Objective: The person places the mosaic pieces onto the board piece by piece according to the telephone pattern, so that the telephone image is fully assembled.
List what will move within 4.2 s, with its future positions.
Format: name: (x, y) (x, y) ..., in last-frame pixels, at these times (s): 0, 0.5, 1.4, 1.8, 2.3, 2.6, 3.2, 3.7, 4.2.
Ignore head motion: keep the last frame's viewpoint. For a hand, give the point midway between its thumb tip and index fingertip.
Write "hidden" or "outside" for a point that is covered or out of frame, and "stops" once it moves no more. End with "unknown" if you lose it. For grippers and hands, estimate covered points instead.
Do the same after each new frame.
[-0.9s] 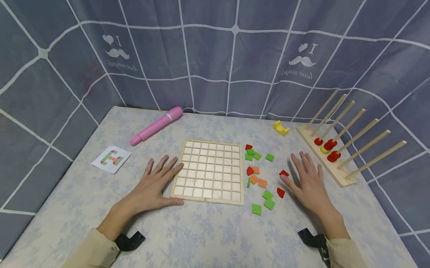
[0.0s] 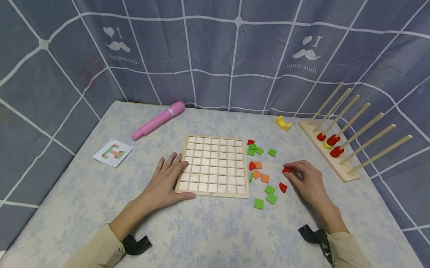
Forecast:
red quarter-circle mosaic tile: (286, 170) (287, 170) (247, 147) (213, 145) (197, 148) (199, 146) stops
right hand: (284, 170) (284, 171) (243, 149) (210, 142) (195, 144) (196, 144) (204, 140) (244, 133) (249, 139)

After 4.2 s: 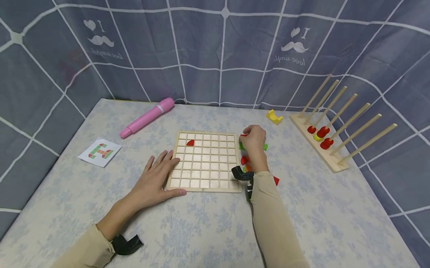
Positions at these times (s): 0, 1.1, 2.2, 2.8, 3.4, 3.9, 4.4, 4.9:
red quarter-circle mosaic tile: (243, 136) (230, 135) (222, 144) stops
green square mosaic tile: (265, 147) (265, 147) hidden (263, 145) (247, 140) (224, 151) stops
right hand: (240, 134) (225, 135) (231, 140) (258, 145) (240, 141) (217, 152) (216, 150) (234, 139)

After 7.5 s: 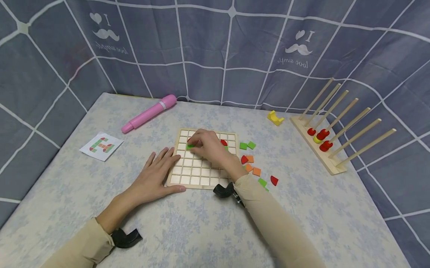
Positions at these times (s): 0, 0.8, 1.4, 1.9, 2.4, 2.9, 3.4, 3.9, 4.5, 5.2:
green square mosaic tile: (243, 146) (243, 145) (239, 140) (206, 138) (199, 140) stops
green square mosaic tile: (251, 145) (251, 145) (251, 145) (251, 145) (251, 145) (251, 145) (251, 146) (251, 147) (244, 138) (209, 139)
right hand: (187, 147) (238, 142) (234, 140) (202, 139) (194, 141) (189, 141) (213, 134) (243, 139) (238, 138) (203, 140)

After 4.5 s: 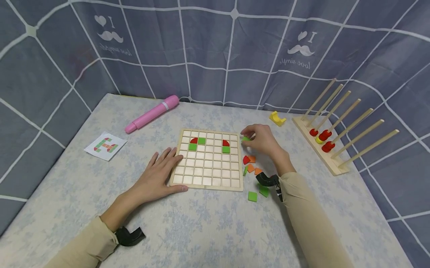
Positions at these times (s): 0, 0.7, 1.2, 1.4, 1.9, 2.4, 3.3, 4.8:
green square mosaic tile: (246, 138) (211, 140) stops
orange square mosaic tile: (253, 159) hidden hidden hidden hidden hidden (252, 158) (209, 149)
right hand: (240, 138) (205, 141) (204, 143) (206, 143) (226, 142) (226, 147) (249, 159) (206, 149)

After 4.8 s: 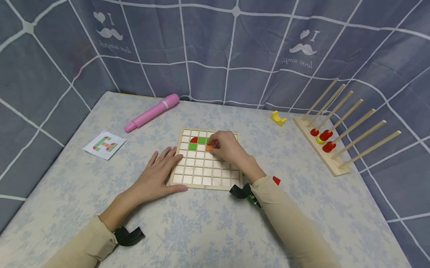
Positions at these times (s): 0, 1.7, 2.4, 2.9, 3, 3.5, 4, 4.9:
green square mosaic tile: hidden (231, 146) (219, 141) stops
right hand: (206, 149) (226, 148) (214, 142) (216, 142) (217, 141) (221, 140) (245, 152) (256, 171)

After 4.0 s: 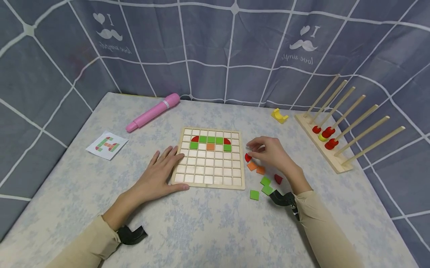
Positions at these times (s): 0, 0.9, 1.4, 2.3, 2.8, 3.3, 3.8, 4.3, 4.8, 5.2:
orange square mosaic tile: (261, 170) (261, 169) (260, 168) (211, 153) stops
orange square mosaic tile: (252, 166) (252, 166) (252, 166) hidden hidden hidden (251, 165) (252, 166) (245, 163) (216, 162)
right hand: (246, 150) (257, 169) (256, 168) (207, 154) (206, 154) (232, 158) (248, 166) (250, 167) (242, 163) (213, 163)

